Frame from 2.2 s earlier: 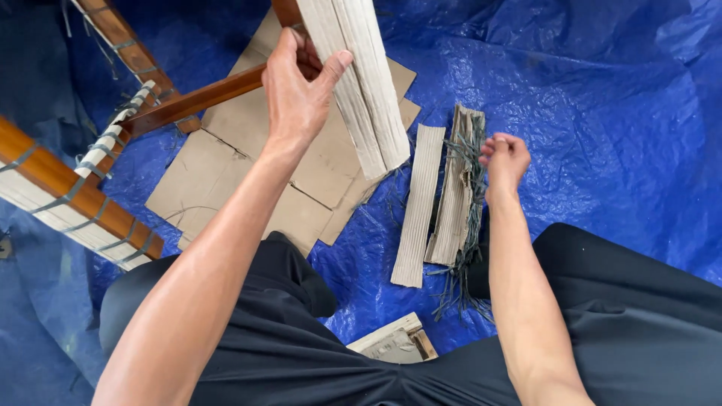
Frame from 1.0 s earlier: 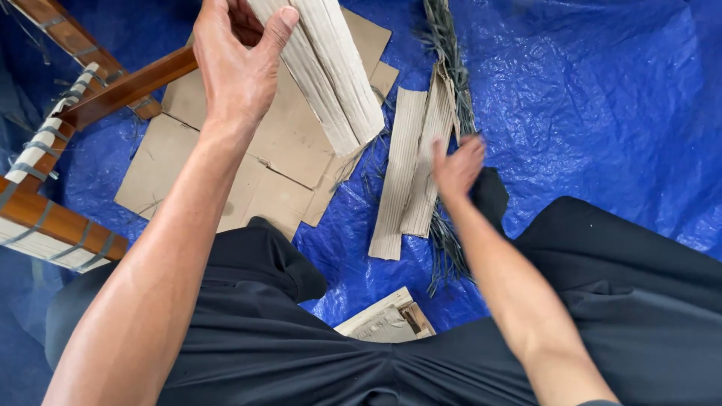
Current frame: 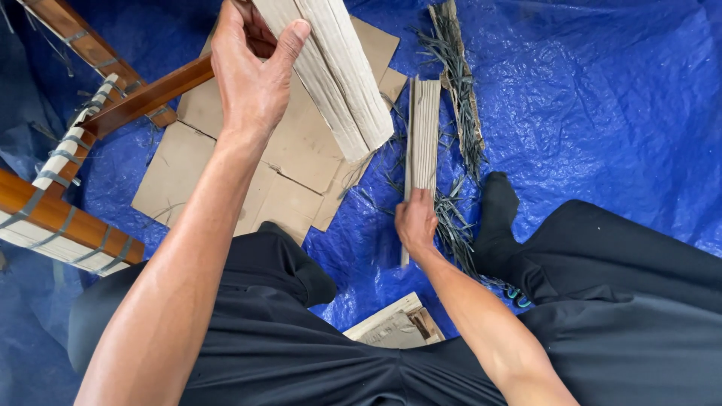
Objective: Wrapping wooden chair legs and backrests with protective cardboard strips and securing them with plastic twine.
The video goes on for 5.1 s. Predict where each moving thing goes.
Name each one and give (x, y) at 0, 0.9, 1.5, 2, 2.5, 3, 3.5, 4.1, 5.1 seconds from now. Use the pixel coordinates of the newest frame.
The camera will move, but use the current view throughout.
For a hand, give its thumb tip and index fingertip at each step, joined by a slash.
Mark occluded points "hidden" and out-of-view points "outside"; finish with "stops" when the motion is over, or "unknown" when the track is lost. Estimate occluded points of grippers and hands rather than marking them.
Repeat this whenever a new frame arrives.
long folded pale cardboard strip: (336, 73) (340, 90) (332, 91) (329, 101) (335, 108) (331, 106) (305, 68) (293, 26) (293, 17)
bunch of corrugated cardboard strips: (422, 158) (426, 132) stops
bundle of gray plastic twine: (453, 226) (453, 226) (417, 237) (379, 198) stops
piece of gray plastic twine: hidden hidden hidden (423, 175) (420, 136) (407, 125) (419, 0) outside hidden
left hand: (307, 21)/(275, 21) (308, 24)/(279, 35) (296, 22)/(261, 16) (295, 31)/(254, 19) (308, 41)/(265, 21) (303, 35)/(266, 29) (287, 20)/(250, 29) (299, 40)/(264, 36) (268, 15)/(252, 28)
right hand: (405, 204)/(414, 194) (411, 233)/(408, 227) (409, 196)/(406, 196) (418, 177)/(422, 177) (418, 143)/(420, 147) (412, 108)/(416, 110) outside outside (322, 96)/(350, 82)

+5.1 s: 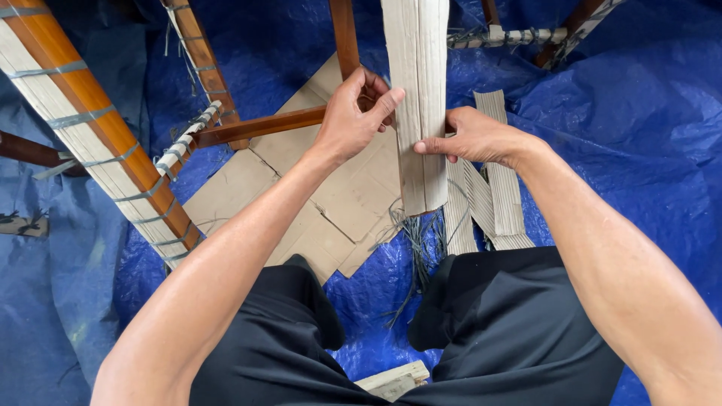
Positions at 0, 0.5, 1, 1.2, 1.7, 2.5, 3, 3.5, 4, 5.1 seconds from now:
long folded pale cardboard strip: (419, 99) (414, 92) (413, 91) (408, 90) (417, 88) stops
piece of gray plastic twine: hidden hidden (390, 132) (401, 134) (402, 135) (421, 137) (405, 132) (406, 131) (407, 125) (394, 130)
left hand: (403, 94)/(384, 97) (378, 117)/(394, 103) (389, 137)/(375, 142) (401, 133)/(384, 138) (400, 134)/(394, 133) (420, 134)/(412, 137) (399, 143)/(397, 134) (397, 120)/(395, 142) (379, 122)/(383, 132) (393, 139)/(387, 137)
right hand: (414, 152)/(429, 149) (411, 139)/(415, 120) (408, 139)/(448, 106) (409, 132)/(428, 128) (422, 129)/(417, 125) (413, 137)/(407, 130) (406, 137)/(410, 138) (414, 141)/(411, 131) (427, 137)/(435, 136) (404, 127)/(402, 124)

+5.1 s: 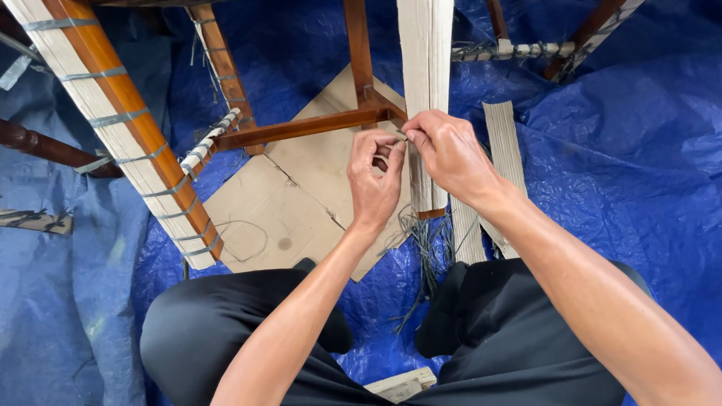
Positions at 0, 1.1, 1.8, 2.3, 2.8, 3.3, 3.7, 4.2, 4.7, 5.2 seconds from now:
piece of gray plastic twine: (404, 135) (407, 139) (421, 132) (423, 130) (418, 126) (420, 125) (418, 124) (417, 124) (424, 121) (425, 118)
left hand: (403, 144)/(397, 142) (398, 138)/(405, 125) (414, 134)/(408, 131) (411, 128)/(419, 117) (406, 127)/(405, 119) (410, 129)/(409, 118) (411, 126)/(412, 111) (418, 139)/(416, 112) (414, 135)/(422, 111) (414, 129)/(423, 108)
right hand: (413, 133)/(411, 129) (412, 136)/(412, 132) (424, 136)/(423, 124) (428, 133)/(431, 126) (429, 136)/(432, 133) (429, 127)/(433, 122) (428, 123)/(437, 120) (430, 119)/(438, 117) (430, 118)/(439, 117) (434, 111)/(444, 114)

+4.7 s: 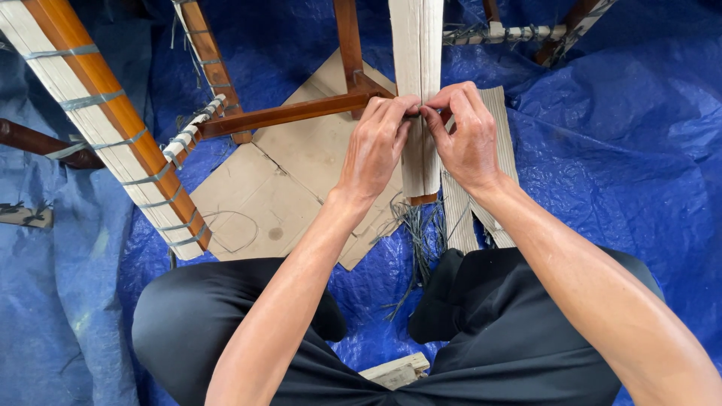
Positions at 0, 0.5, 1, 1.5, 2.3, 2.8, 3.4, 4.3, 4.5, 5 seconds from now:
piece of gray plastic twine: hidden hidden hidden hidden (454, 233) (459, 162) (443, 140) (453, 143) (422, 148) (414, 145)
left hand: (408, 125)/(416, 100) (407, 119)/(417, 98) (412, 113)/(411, 96) (400, 110)/(404, 85) (356, 136)/(355, 116) (362, 145)/(360, 123) (394, 156)/(399, 136) (403, 152)/(400, 154) (405, 163)/(400, 166) (439, 181)/(426, 181)
right hand: (424, 107)/(434, 106) (428, 101)/(438, 103) (427, 104)/(438, 104) (470, 92)/(475, 103) (445, 231)/(459, 221) (457, 173)/(459, 163) (435, 139)/(421, 132) (459, 149)/(467, 143) (446, 158)/(445, 148) (426, 152)/(427, 147)

